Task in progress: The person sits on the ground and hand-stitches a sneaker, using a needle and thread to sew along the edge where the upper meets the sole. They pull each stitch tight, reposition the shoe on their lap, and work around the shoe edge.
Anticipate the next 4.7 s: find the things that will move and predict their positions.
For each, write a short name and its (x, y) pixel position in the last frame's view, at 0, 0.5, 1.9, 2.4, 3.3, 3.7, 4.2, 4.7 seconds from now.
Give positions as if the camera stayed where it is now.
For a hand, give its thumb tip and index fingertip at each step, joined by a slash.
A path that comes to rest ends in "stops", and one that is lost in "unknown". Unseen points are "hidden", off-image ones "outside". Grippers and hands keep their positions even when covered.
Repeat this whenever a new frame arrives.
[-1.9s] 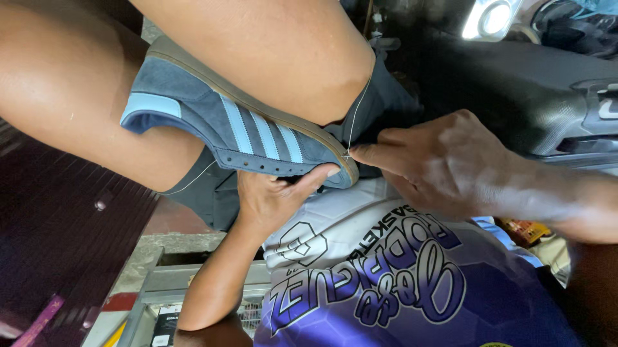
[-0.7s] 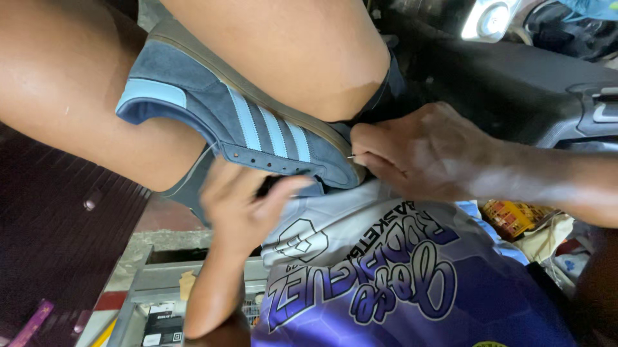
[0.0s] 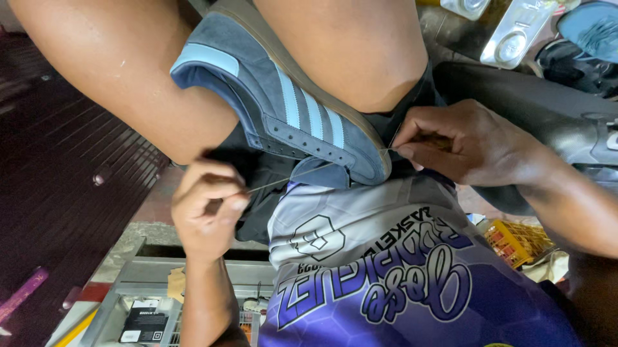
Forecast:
stitching awl: (396, 148) (390, 151) (436, 137) hidden hidden (389, 169) (396, 156) (399, 150)
white thread: (275, 183) (222, 170) (400, 144) (407, 112) (397, 112) (253, 169) (378, 151) (282, 151)
left hand: (241, 192)/(238, 187) (326, 150)/(321, 146) (297, 166)/(290, 164) (392, 158)/(395, 146) (391, 186)/(387, 95) (368, 179)/(374, 125) (259, 172)/(230, 207) (230, 157)/(224, 146)
right hand: (404, 156)/(403, 151) (405, 159)/(405, 152) (437, 140)/(487, 133) (412, 202)/(430, 166) (520, 47)/(534, 34) (403, 162)/(393, 130) (359, 179)/(369, 133) (365, 176)/(371, 123)

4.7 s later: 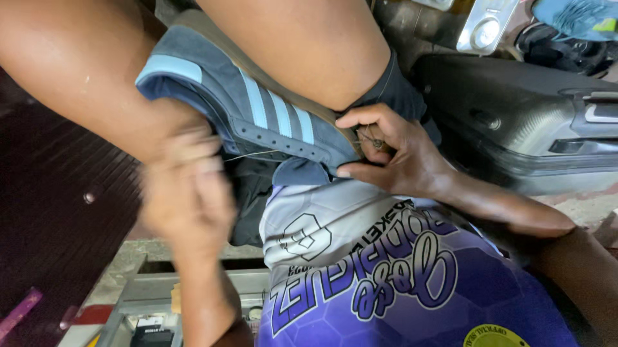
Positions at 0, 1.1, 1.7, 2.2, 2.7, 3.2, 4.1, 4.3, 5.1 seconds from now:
blue suede sneaker with light blue stripes: (249, 98) (241, 109) (252, 109) (242, 140) (246, 86) (181, 81) (164, 96) (168, 100) (165, 110)
stitching awl: (375, 143) (407, 96) (344, 98) (366, 136) hidden hidden hidden hidden hidden
white thread: (256, 154) (202, 192) hidden hidden (325, 218) (347, 90) stops
left hand: (204, 165)/(198, 154) (299, 173)/(298, 164) (308, 174)/(300, 161) (320, 211)/(332, 192) (272, 302)/(238, 294) (208, 162)/(200, 148) (230, 161)/(217, 153) (239, 163)/(222, 152) (247, 171)/(216, 147)
right hand: (345, 172)/(343, 118) (389, 133)/(391, 153) (328, 122)/(354, 132) (368, 161)/(334, 125) (378, 109)/(262, 77) (299, 75)/(245, 46) (264, 43)/(237, 51) (254, 44)/(230, 49) (262, 52)/(236, 49)

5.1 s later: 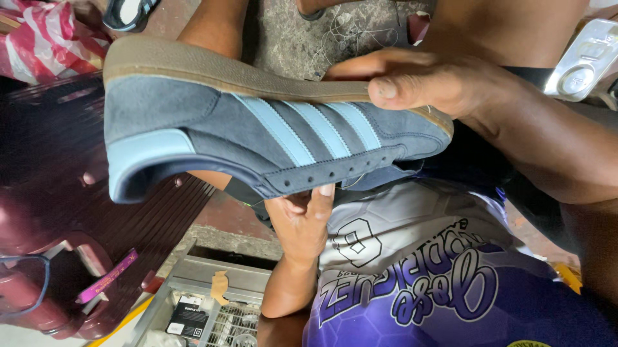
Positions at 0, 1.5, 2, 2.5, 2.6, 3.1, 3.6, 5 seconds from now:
blue suede sneaker with light blue stripes: (275, 125) (379, 198) (321, 152) (299, 99) (299, 98) (318, 125) (339, 130) (335, 120)
stitching awl: hidden hidden hidden hidden hidden hidden (421, 181) (414, 161)
white thread: (429, 111) (429, 111) (429, 111) (429, 111) (428, 113) (422, 124) (437, 134) (437, 134)
left hand: (328, 184)/(304, 159) (314, 208)/(306, 193) (344, 215)/(326, 199) (391, 153)/(385, 138) (390, 148)/(382, 136) (389, 184)/(380, 162) (398, 180)/(395, 170) (403, 170)/(399, 167)
right hand: (373, 95)/(339, 83) (532, 113)/(390, 155) (430, 124)/(367, 112) (387, 113)/(358, 100) (395, 112)/(363, 102) outside (453, 191)/(431, 174) (444, 181)/(435, 166)

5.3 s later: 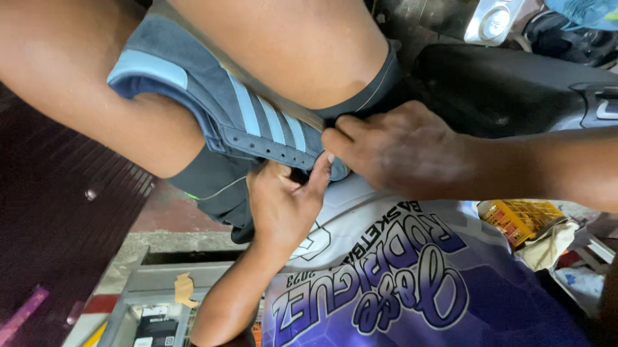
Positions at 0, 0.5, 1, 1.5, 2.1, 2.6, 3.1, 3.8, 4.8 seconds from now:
stitching awl: (348, 138) (363, 129) (364, 133) (353, 140) (352, 140) (358, 138) (413, 103) hidden hidden
white thread: (367, 101) (272, 169) (359, 122) (365, 113) (372, 104) (381, 96) (377, 121) (359, 130) (369, 105)
left hand: (331, 157)/(313, 153) (248, 190)/(238, 187) (190, 213)/(203, 216) (293, 151)/(291, 159) (309, 154)/(304, 156) (313, 158)/(309, 151) (294, 160)/(290, 156) (343, 153)/(349, 130) (374, 175)/(332, 83)
right hand: (350, 153)/(349, 141) (375, 133)/(377, 125) (379, 136)/(376, 128) (364, 150)/(363, 138) (365, 149)/(372, 143) (377, 150)/(385, 138) (408, 117)/(460, 96) (387, 199)/(373, 148) outside/(537, 5)

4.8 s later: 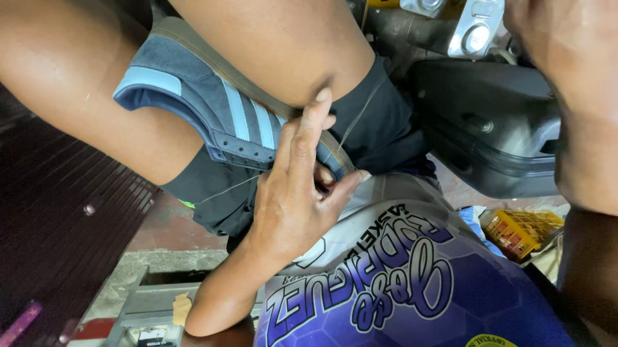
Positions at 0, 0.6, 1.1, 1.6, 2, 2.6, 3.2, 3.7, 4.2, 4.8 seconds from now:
stitching awl: hidden (394, 135) (355, 148) (349, 147) (362, 130) (389, 96) (311, 76) (364, 122) (332, 150) (336, 140)
white thread: (359, 116) (359, 136) (185, 184) (172, 182) (183, 175) (186, 167) (265, 124) (338, 83) stops
left hand: (361, 178)/(315, 89) (246, 185)/(236, 180) (94, 190)/(100, 236) (289, 166)/(281, 152) (289, 160)/(277, 166) (298, 170)/(293, 161) (293, 157)/(288, 150) (305, 153)/(301, 151) (303, 159)/(303, 152) (312, 158)/(311, 162)
right hand: (509, 10)/(507, 16) (385, 155)/(371, 110) (325, 174)/(324, 129) (336, 187)/(323, 108) (336, 194)/(326, 123) (376, 122)/(376, 142) (288, 105)/(316, 116) (382, 118)/(365, 98) (370, 156)/(339, 140) (385, 166)/(349, 134)

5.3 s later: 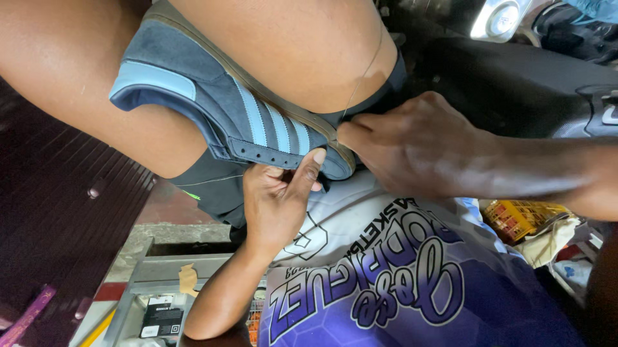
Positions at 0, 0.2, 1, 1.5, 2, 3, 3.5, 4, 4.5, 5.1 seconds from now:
stitching awl: (349, 141) (349, 141) (349, 141) (351, 143) (349, 141) hidden hidden (358, 153) (368, 154) (381, 154)
white thread: (353, 92) (353, 92) (251, 204) (207, 188) (360, 114) (373, 131) (386, 166) (409, 86) (372, 106) (366, 156)
left hand: (320, 157)/(322, 154) (317, 163)/(315, 163) (243, 200)/(234, 201) (284, 157)/(288, 167) (313, 158)/(303, 166) (332, 180)/(311, 170) (337, 158)/(343, 137) (372, 179)/(342, 99) (370, 175)/(325, 89) (265, 179)/(247, 198)
right hand: (367, 147)/(364, 143) (347, 146)/(357, 141) (358, 144)/(360, 136) (359, 147)/(363, 140) (366, 149)/(368, 142) (401, 147)/(459, 128) (382, 206)/(361, 140) (359, 168)/(360, 150) (468, 79)/(460, 45) (355, 184)/(354, 120)

